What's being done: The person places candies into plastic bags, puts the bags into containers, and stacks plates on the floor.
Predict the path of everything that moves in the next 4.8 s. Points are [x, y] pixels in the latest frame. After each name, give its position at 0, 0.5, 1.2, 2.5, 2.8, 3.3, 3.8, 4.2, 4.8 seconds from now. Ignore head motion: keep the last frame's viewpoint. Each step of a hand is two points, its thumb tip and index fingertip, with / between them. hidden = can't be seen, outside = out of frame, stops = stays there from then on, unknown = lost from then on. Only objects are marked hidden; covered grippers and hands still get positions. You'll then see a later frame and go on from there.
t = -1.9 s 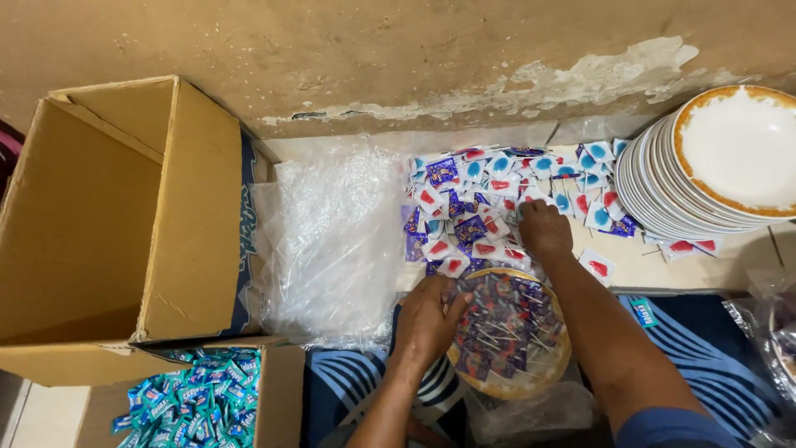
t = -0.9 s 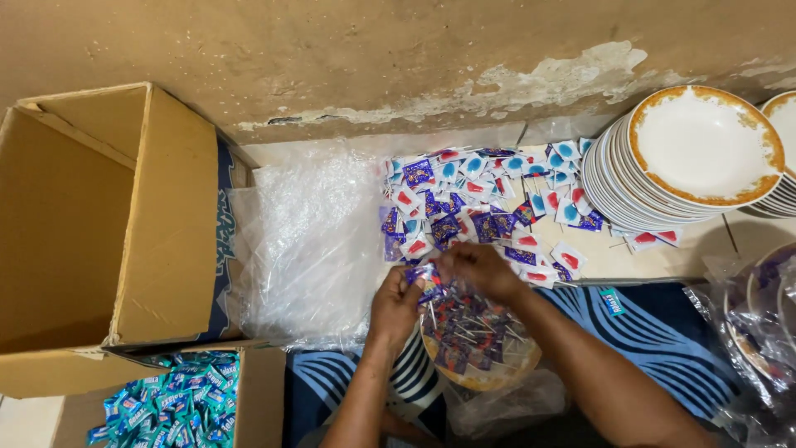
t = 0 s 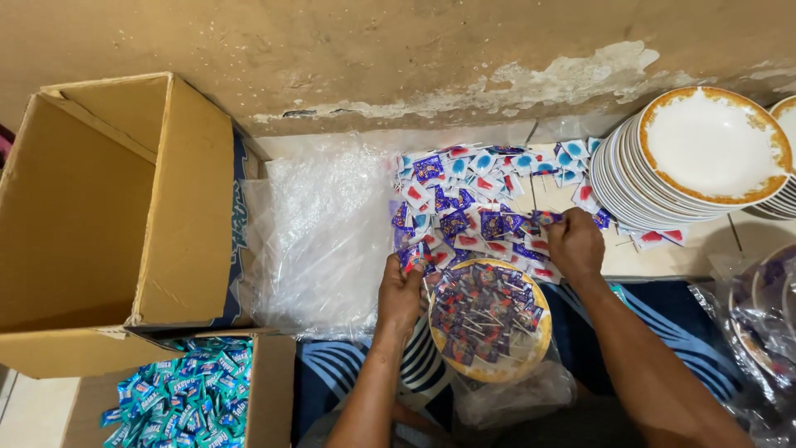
bunch of purple lollipops: [413, 259] [437, 265] [421, 262] [420, 262] [439, 270] [412, 247] [417, 248] [445, 272] [475, 337]
left hand: [419, 263]/[417, 258] [446, 279]/[442, 267] [432, 267]/[428, 256] [429, 272]/[424, 262] [442, 281]/[435, 271] [416, 260]/[413, 252] [419, 263]/[414, 249] [450, 284]/[442, 266] [481, 338]/[474, 330]
right hand: [560, 225]/[564, 223] [470, 243]/[463, 245] [544, 225]/[552, 208] [566, 234]/[566, 227] [469, 283]/[461, 269] [448, 204]/[444, 186] [488, 204]/[483, 203] [467, 307]/[463, 299] [491, 366]/[503, 359]

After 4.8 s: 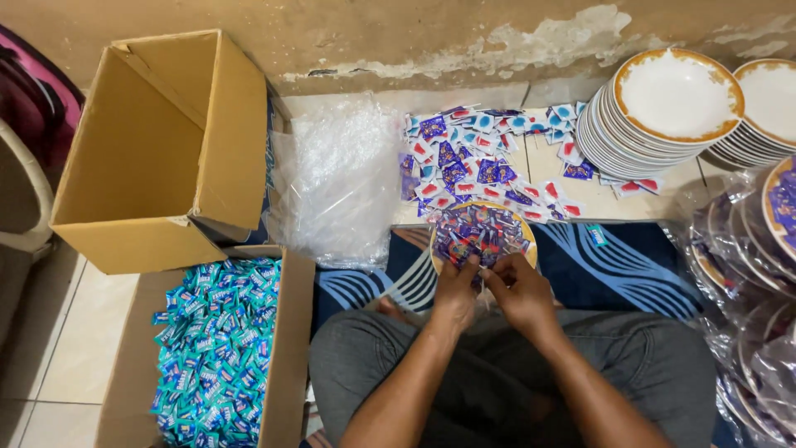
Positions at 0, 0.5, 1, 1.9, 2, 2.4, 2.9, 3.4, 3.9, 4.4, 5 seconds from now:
clear plastic bag: [485, 249] [485, 249] [485, 249] [491, 269] [491, 268] [493, 270] [497, 273] [499, 275] [500, 281] [519, 288] [524, 286]
bunch of purple lollipops: [471, 250] [496, 279] [511, 288] [489, 265] [487, 260] hidden hidden hidden hidden hidden hidden
left hand: [477, 250]/[471, 246] [498, 287]/[491, 288] [513, 315]/[504, 295] [484, 290]/[483, 287] [483, 290]/[483, 286] [484, 288]/[481, 283] [487, 308]/[479, 288] [475, 307]/[468, 288] [480, 314]/[470, 301] [488, 319]/[489, 316] [515, 329]/[511, 322]
right hand: [484, 272]/[494, 270] [496, 297]/[489, 298] [509, 308]/[505, 306] [475, 293]/[478, 300] [476, 290]/[480, 292] [497, 305]/[504, 302] [494, 286]/[497, 290] [504, 314]/[501, 300] [527, 281]/[531, 270] [587, 269]/[592, 266] [557, 282]/[552, 292]

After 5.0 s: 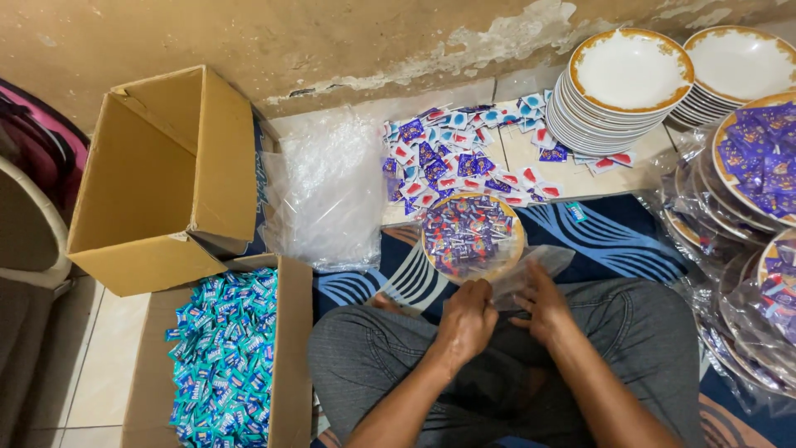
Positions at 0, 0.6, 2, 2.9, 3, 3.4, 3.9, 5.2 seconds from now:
gold-rimmed plate of lollipops: [473, 239] [464, 215] [463, 237] [478, 237] [488, 248] [503, 313] [504, 262] [748, 266]
clear plastic bag: [500, 265] [480, 224] [495, 184] [473, 220] [482, 232] [488, 296] [504, 268] [752, 277]
left hand: [492, 306]/[488, 299] [450, 258]/[456, 254] [389, 236]/[411, 220] [379, 231]/[397, 223] [373, 215]/[378, 196] [416, 199]/[433, 198] [445, 257]/[450, 253] [690, 227]/[699, 231]
right hand: [529, 257]/[530, 270] [511, 158]/[499, 184] [647, 278]/[598, 211] [523, 225]/[512, 223] [543, 229]/[530, 227] [553, 268]/[536, 262] [563, 226]/[544, 232] outside

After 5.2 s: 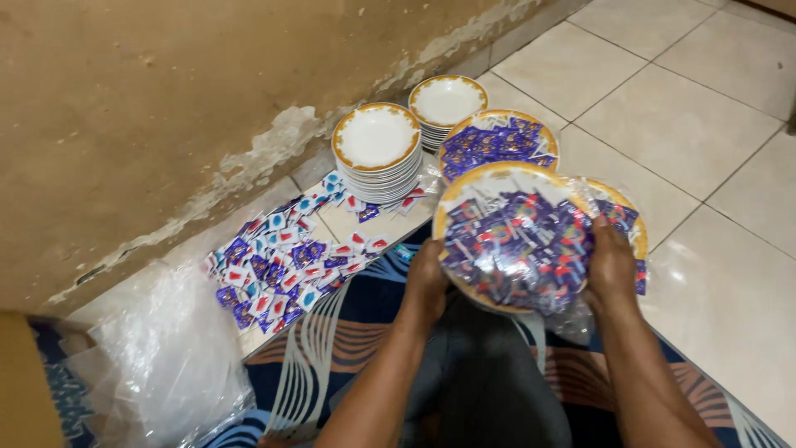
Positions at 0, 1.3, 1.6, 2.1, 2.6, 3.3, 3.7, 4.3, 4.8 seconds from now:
gold-rimmed plate of lollipops: [512, 238] [571, 232] stops
clear plastic bag: [516, 245] [573, 240] stops
empty gold-rimmed plate: [376, 137] [376, 137] [376, 137] [376, 137] [376, 137] [377, 136] [371, 142] [312, 310] [340, 334]
left hand: [446, 240]/[455, 239] [519, 221]/[517, 226] [523, 216]/[512, 216] [481, 228]/[475, 227] [368, 272]/[372, 277] [318, 211]/[325, 218] [317, 208]/[326, 213] [266, 339]/[261, 325] [303, 364]/[295, 358]
right hand: [583, 208]/[572, 213] [656, 213]/[646, 216] [671, 212]/[662, 214] [683, 204]/[684, 189] [468, 195]/[458, 193] [395, 156]/[425, 157] [394, 156]/[407, 157] [356, 284]/[359, 284] [373, 311]/[370, 303]

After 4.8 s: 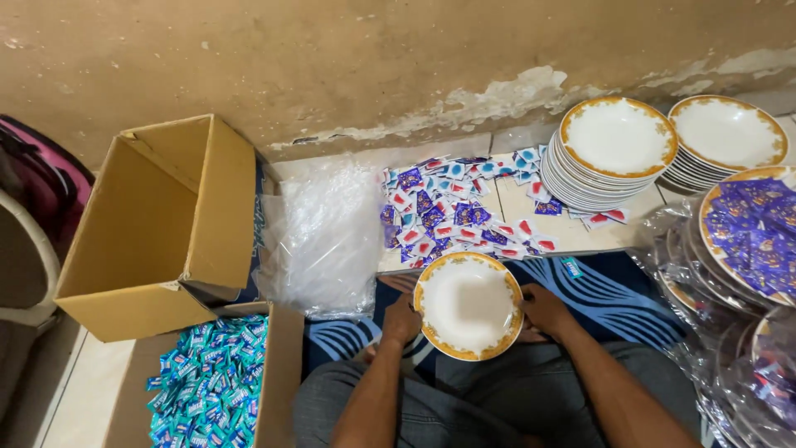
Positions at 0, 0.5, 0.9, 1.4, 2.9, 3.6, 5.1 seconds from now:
clear plastic bag: [326, 236] [326, 236] [326, 236] [329, 233] [463, 258] [440, 242] [444, 239]
left hand: [423, 309]/[416, 299] [418, 291]/[414, 297] [353, 270]/[357, 266] [350, 288]/[353, 277] [437, 319]/[438, 304] [382, 269]/[381, 273] [428, 297]/[433, 294]
right hand: [515, 305]/[514, 295] [508, 300]/[514, 292] [510, 301]/[511, 294] [507, 297]/[509, 293] [519, 276]/[519, 286] [513, 288]/[520, 280] [520, 321]/[524, 313]

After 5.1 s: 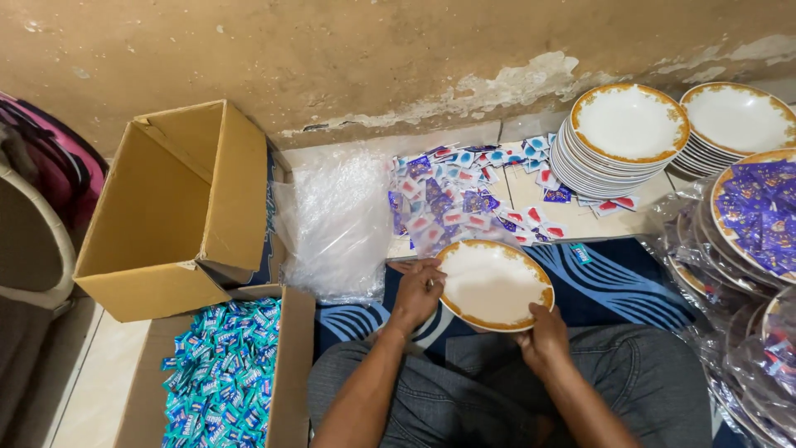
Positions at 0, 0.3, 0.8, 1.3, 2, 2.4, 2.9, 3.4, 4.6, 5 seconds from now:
empty gold-rimmed plate: [494, 285] [485, 280] [482, 283] [476, 277] [469, 258] [465, 234] [466, 272] stops
clear plastic bag: [455, 224] [458, 221] [457, 222] [460, 229] [470, 250] [466, 215] [477, 284] [475, 284] stops
left hand: [440, 281]/[445, 278] [430, 269]/[428, 262] [425, 274]/[428, 275] [441, 295]/[438, 297] [412, 256]/[414, 258] [401, 194]/[407, 194] [427, 281]/[430, 281] [437, 292]/[441, 289] [456, 300]/[458, 285] [459, 287]/[453, 293]
right hand: [531, 305]/[534, 298] [515, 307]/[526, 297] [516, 310]/[520, 297] [507, 299]/[526, 303] [529, 239]/[523, 241] [538, 159]/[534, 162] [537, 274]/[535, 277] [514, 282]/[511, 285] [494, 272]/[490, 276] [482, 282]/[479, 271]

